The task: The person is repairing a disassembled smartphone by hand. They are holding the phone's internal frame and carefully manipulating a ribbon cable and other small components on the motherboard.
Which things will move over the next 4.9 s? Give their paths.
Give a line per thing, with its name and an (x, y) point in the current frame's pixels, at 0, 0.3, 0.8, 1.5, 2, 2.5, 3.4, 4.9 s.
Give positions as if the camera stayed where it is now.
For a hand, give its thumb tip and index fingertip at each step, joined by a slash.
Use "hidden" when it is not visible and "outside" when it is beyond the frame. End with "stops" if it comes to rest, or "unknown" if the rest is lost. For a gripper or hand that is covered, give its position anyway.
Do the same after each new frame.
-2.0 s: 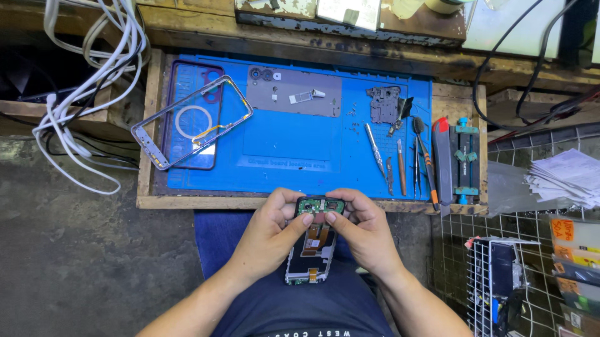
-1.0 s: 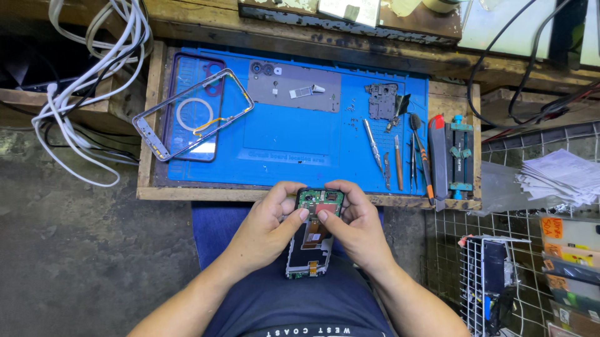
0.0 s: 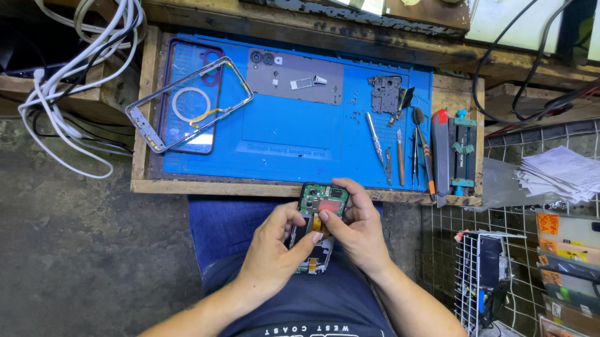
left hand: (316, 236)/(303, 221) (318, 238)/(317, 231) (315, 234)/(314, 239) (317, 236)/(310, 241) (317, 240)/(310, 244) (311, 211)/(311, 203) (312, 213)/(312, 198) (315, 200)/(307, 183)

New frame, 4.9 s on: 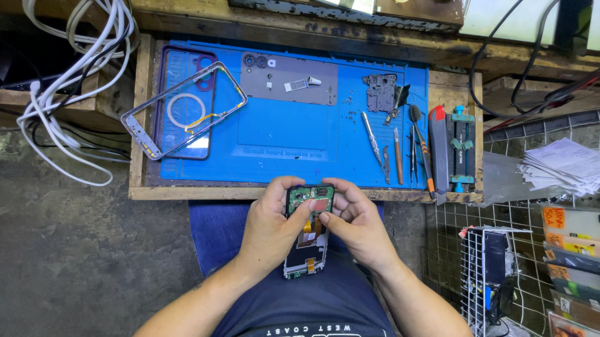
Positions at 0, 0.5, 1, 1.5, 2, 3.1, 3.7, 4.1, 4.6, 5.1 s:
right hand: (323, 216)/(322, 181) (318, 215)/(319, 183) (316, 213)/(316, 188) (317, 213)/(314, 185) (320, 213)/(314, 187) (319, 211)/(316, 184) (325, 212)/(319, 187) (323, 215)/(318, 190) (320, 216)/(315, 193) (329, 233)/(325, 213)

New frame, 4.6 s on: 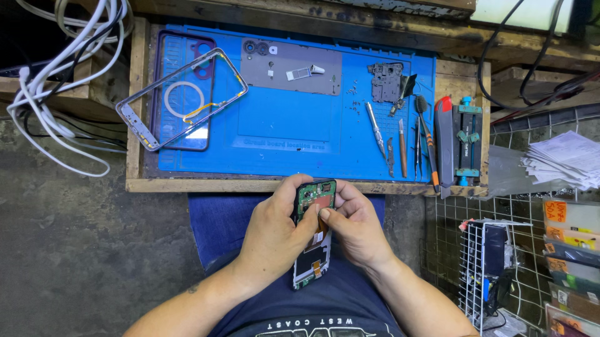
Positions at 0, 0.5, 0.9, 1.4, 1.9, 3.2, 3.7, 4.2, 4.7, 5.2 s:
right hand: (322, 210)/(317, 186) (331, 227)/(327, 208) (328, 246)/(326, 233) (331, 244)/(326, 229) (326, 249)/(326, 237) (327, 249)/(326, 237) (335, 240)/(331, 232) (334, 228)/(334, 223) (335, 221)/(349, 203) (338, 218)/(339, 186)

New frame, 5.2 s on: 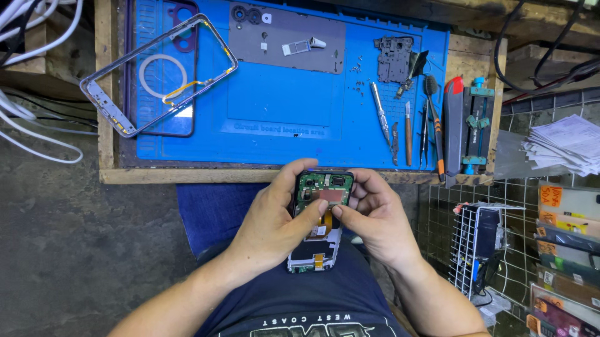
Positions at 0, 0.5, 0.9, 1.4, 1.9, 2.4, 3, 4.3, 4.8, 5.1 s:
left hand: (321, 205)/(314, 166) (324, 227)/(310, 201) (326, 235)/(314, 207) (327, 241)/(319, 215) (331, 238)/(324, 217) (332, 240)/(323, 212) (321, 243)/(333, 218) (321, 241)/(329, 213) (322, 238)/(328, 215) (327, 234)/(326, 217)
right hand: (337, 211)/(339, 175) (340, 210)/(353, 189) (349, 210)/(351, 196) (360, 206)/(351, 195) (353, 206)/(350, 197) (351, 207)/(347, 196) (352, 207)/(349, 197) (339, 228)/(352, 184) (339, 226)/(350, 186) (337, 224)/(349, 190)

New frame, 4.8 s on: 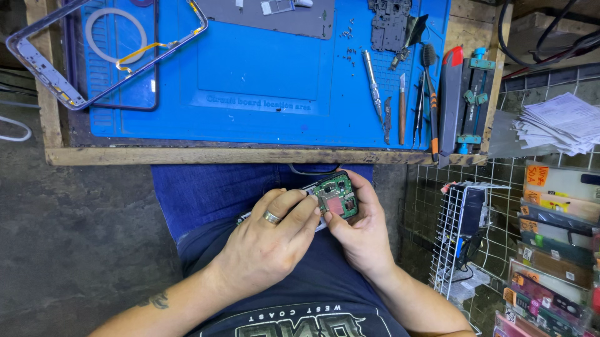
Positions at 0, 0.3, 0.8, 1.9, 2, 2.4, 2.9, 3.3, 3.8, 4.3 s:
opened smartphone with green motherboard and ribbon cables: (300, 208) (299, 209) (299, 211) (317, 212) stops
left hand: (308, 234)/(315, 209) (314, 229)/(313, 211) (313, 230)/(312, 214) (326, 190)/(316, 176) (325, 191)/(316, 176) (325, 191)/(315, 179) (323, 190)/(317, 179) (324, 190)/(320, 176) (321, 190)/(316, 176) (324, 195)/(312, 166)
right hand: (327, 215)/(339, 172) (324, 213)/(338, 175) (325, 212)/(336, 179) (349, 193)/(348, 160) (344, 195)/(346, 162) (337, 192)/(344, 162) (337, 192)/(343, 163) (337, 194)/(342, 163) (334, 192)/(340, 164) (331, 194)/(334, 167)

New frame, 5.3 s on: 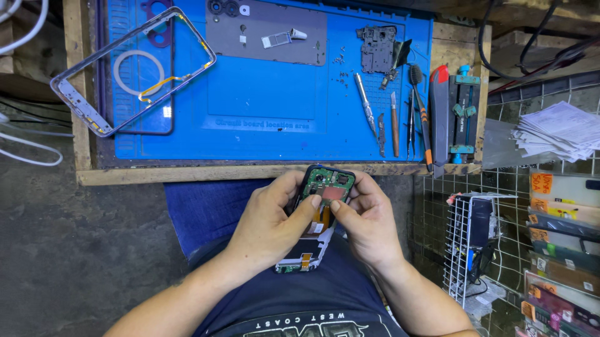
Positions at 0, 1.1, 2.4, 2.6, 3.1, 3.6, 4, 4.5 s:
left hand: (318, 198)/(320, 190) (319, 205)/(315, 172) (316, 196)/(320, 193) (316, 195)/(322, 189) (328, 202)/(321, 183) stops
right hand: (333, 202)/(334, 177) (345, 196)/(339, 181) (346, 202)/(338, 179) (344, 197)/(339, 174) (338, 186)/(336, 175) (344, 190)/(352, 166) (341, 203)/(346, 187) (336, 198)/(343, 185)

